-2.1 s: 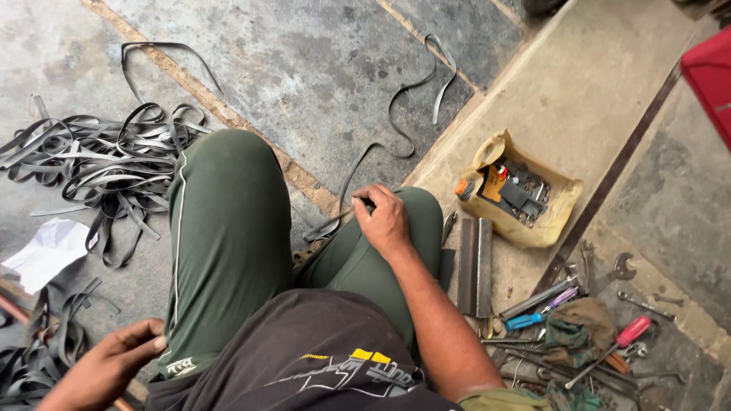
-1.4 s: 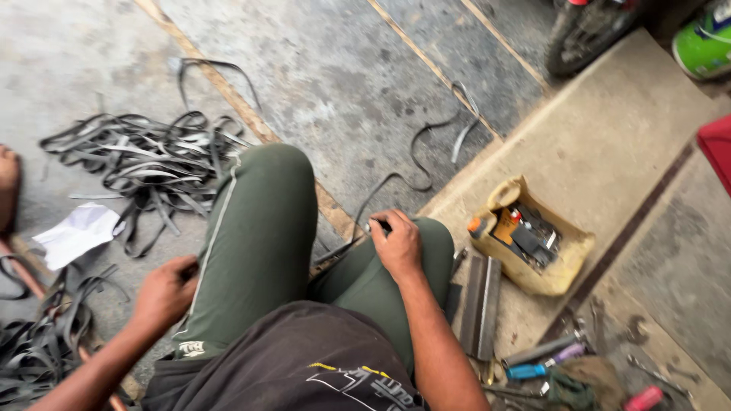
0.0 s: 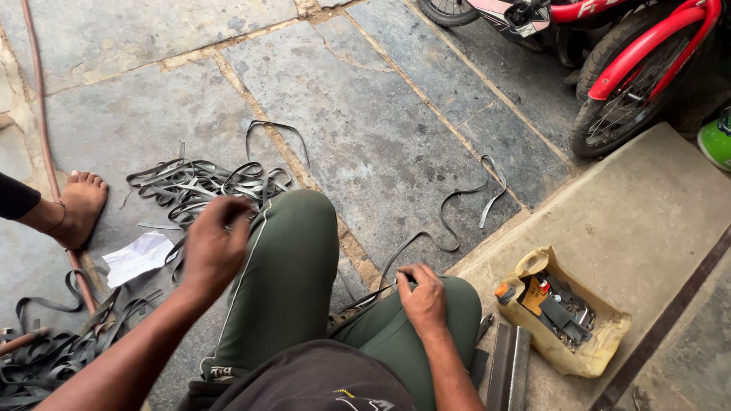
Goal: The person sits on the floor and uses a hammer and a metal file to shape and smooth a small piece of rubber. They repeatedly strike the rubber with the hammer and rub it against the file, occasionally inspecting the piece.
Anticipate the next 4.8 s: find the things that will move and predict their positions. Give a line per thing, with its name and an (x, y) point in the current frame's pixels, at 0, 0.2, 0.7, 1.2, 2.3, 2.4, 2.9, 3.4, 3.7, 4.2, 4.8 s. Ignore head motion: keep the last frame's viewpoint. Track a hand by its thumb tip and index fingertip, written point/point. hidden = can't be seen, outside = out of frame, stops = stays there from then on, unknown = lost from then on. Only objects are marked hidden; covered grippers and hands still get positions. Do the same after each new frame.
long black rubber strip: (408, 280) (362, 301) (418, 301) (437, 295) (416, 290) (418, 287) (419, 280) (417, 280) (421, 291) (423, 297) (416, 284)
grey sanding file block with wooden ends: (479, 368) (479, 368) (479, 368) (479, 368) (490, 352) (501, 341) (462, 306) (438, 303) (440, 294) (464, 281) (423, 314)
left hand: (245, 216)/(246, 210) (364, 230)/(368, 218) (419, 301)/(415, 308) (426, 297)/(429, 309) (415, 292)/(417, 294) (417, 289)/(417, 291) (413, 282)/(421, 280) (409, 283)/(418, 279) (418, 293)/(425, 287) (415, 300)/(421, 296) (406, 287)/(418, 284)
right hand: (397, 274)/(399, 271) (365, 301)/(366, 294) (425, 296)/(423, 292) (461, 293)/(442, 290) (485, 353)/(502, 347) (506, 348)/(508, 333) (461, 304)/(464, 291) (429, 299)/(472, 281) (446, 280)/(478, 270) (467, 272)/(505, 266) (438, 295)/(470, 283)

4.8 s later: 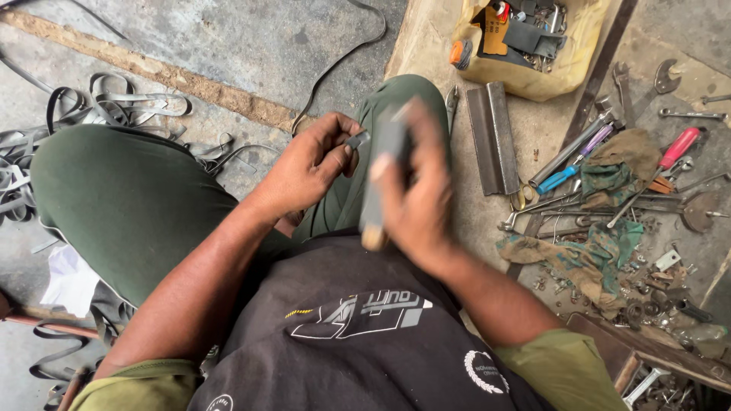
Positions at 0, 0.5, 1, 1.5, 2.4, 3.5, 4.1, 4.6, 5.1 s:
long black rubber strip: (358, 139) (357, 147) (374, 150) (384, 147) (374, 142) (385, 152) (371, 119) (367, 132) (373, 123)
grey sanding file block with wooden ends: (385, 177) (377, 181) (402, 127) (430, 90) (434, 95) (415, 117) (465, 144) (467, 147) (470, 151)
left hand: (348, 151)/(360, 137) (355, 154)/(369, 139) (370, 161)/(378, 149) (376, 151)/(380, 143) (367, 153)/(376, 140) (381, 157)/(390, 146) (364, 132)/(372, 100) (364, 141)/(362, 88) (368, 134)/(368, 135)
right hand: (391, 140)/(424, 96) (380, 153)/(413, 106) (404, 100)/(438, 65) (426, 84)/(466, 47) (427, 91)/(470, 55) (417, 114)/(454, 75) (453, 129)/(472, 100) (412, 98)/(409, 87) (381, 111)/(387, 113)

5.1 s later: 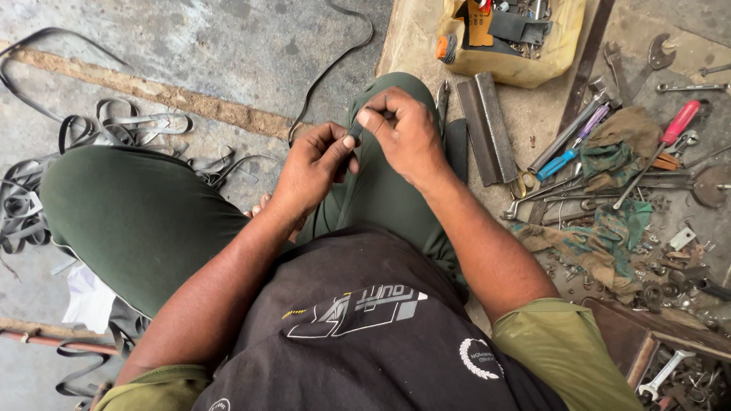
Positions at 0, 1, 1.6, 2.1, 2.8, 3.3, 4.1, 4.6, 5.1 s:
long black rubber strip: (356, 128) (369, 133) (357, 119) (367, 110) (363, 129) (363, 129) (412, 96) (384, 104) (385, 122)
small red and yellow glue tube: (485, 6) (485, 6) (427, 76) (370, 145) (367, 162) (367, 163) (417, 123) (426, 119) (418, 108)
left hand: (352, 139)/(354, 139) (359, 144)/(365, 157) (348, 126)/(356, 136) (359, 123)/(370, 133) (355, 141)/(366, 150) (352, 142)/(365, 150) (399, 110)/(410, 124) (370, 118)/(380, 134) (375, 133)/(381, 146)
right hand: (362, 115)/(368, 116) (412, 77)/(417, 77) outside (385, 127)/(391, 128) (378, 147)/(385, 144) (425, 153)/(421, 148) (414, 140)/(431, 110) (422, 125)/(424, 102) (424, 117)/(426, 90)

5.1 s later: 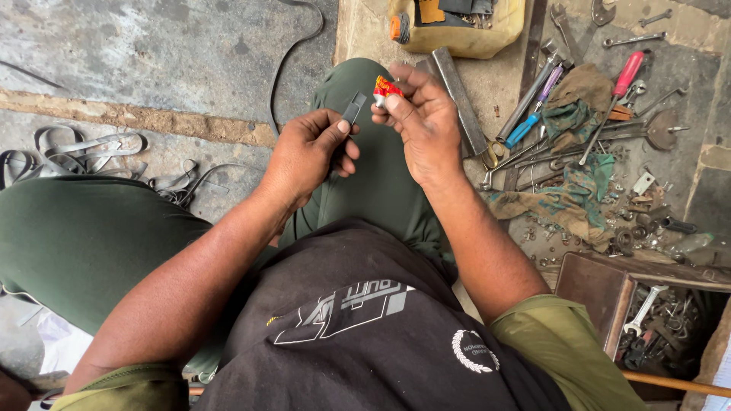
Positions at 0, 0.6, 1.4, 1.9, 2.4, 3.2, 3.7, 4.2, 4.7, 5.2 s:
small red and yellow glue tube: (385, 90) (386, 83) (365, 97) (372, 92) (363, 98) (363, 98) (365, 102) (363, 103) (363, 99) (364, 97)
left hand: (346, 121)/(354, 134) (346, 118)/(353, 131) (348, 119)/(353, 129) (346, 120)/(355, 131) (346, 121)/(360, 121) stops
right hand: (393, 98)/(390, 71) (386, 92)/(383, 78) (370, 102)/(365, 94) (371, 96)/(367, 94) (362, 102)/(360, 98) (363, 101)/(361, 99) (363, 107)/(359, 96) (366, 105)/(358, 98) (364, 101)/(364, 91) (363, 97)/(365, 95)

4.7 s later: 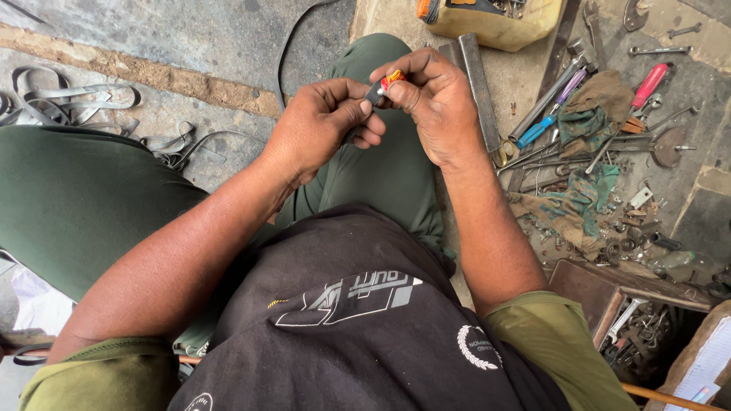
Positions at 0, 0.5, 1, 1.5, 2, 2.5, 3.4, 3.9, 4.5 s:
long black rubber strip: (375, 95) (376, 97) (376, 98) (366, 69) (371, 72) (373, 73) (367, 70) (365, 81) (373, 94)
small red and yellow glue tube: (391, 81) (392, 79) (392, 81) (390, 88) (382, 85) (376, 97) (373, 89) (409, 69) (384, 70)
left hand: (367, 101)/(380, 101) (369, 101)/(381, 100) (367, 100)/(380, 99) (354, 83)/(362, 84) (360, 83)/(362, 82) (362, 87)/(363, 86) (357, 83)/(357, 86) (356, 91)/(358, 92) (367, 99)/(379, 95)
right hand: (392, 83)/(392, 72) (392, 80)/(393, 77) (390, 81)/(392, 78) (391, 103)/(395, 93) (385, 103)/(390, 81) (381, 98)/(382, 88) (371, 98)/(375, 70) (405, 72)/(400, 65) (376, 73)/(380, 69)

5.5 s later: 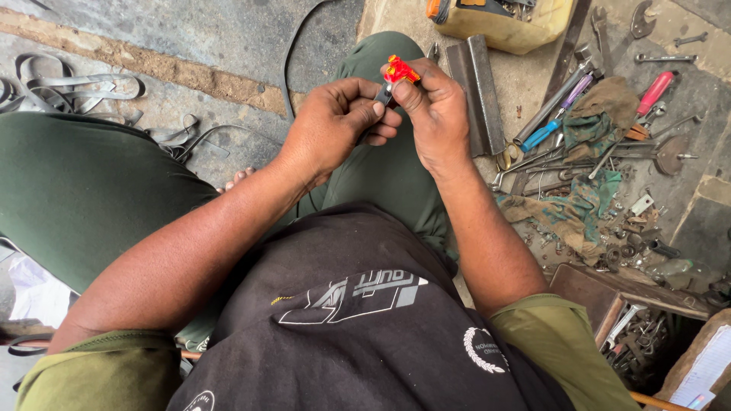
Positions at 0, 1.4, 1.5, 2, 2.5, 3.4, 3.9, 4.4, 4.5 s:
long black rubber strip: (385, 96) (384, 98) (384, 98) (382, 98) (383, 98) (396, 98) (403, 106) (385, 105) (386, 104)
grey sanding file block with wooden ends: (456, 115) (456, 115) (456, 115) (456, 115) (456, 115) (471, 108) (425, 121) (409, 117) (407, 118)
small red and yellow glue tube: (400, 72) (399, 76) (399, 76) (399, 76) (523, 74) (501, 90) stops
left hand: (377, 101)/(391, 97) (376, 104)/(389, 100) (376, 104)/(388, 100) (376, 105)/(389, 96) (373, 107)/(378, 102) (388, 111)/(386, 108) (394, 116)/(392, 110) (374, 113)/(372, 106) (374, 113)/(371, 107)
right hand: (395, 83)/(387, 73) (402, 88)/(390, 76) (402, 88)/(390, 77) (399, 86)/(392, 76) (509, 75)/(518, 66) (456, 118)/(467, 99) (419, 134)/(434, 103) (404, 145)/(413, 118) (391, 155)/(393, 127)

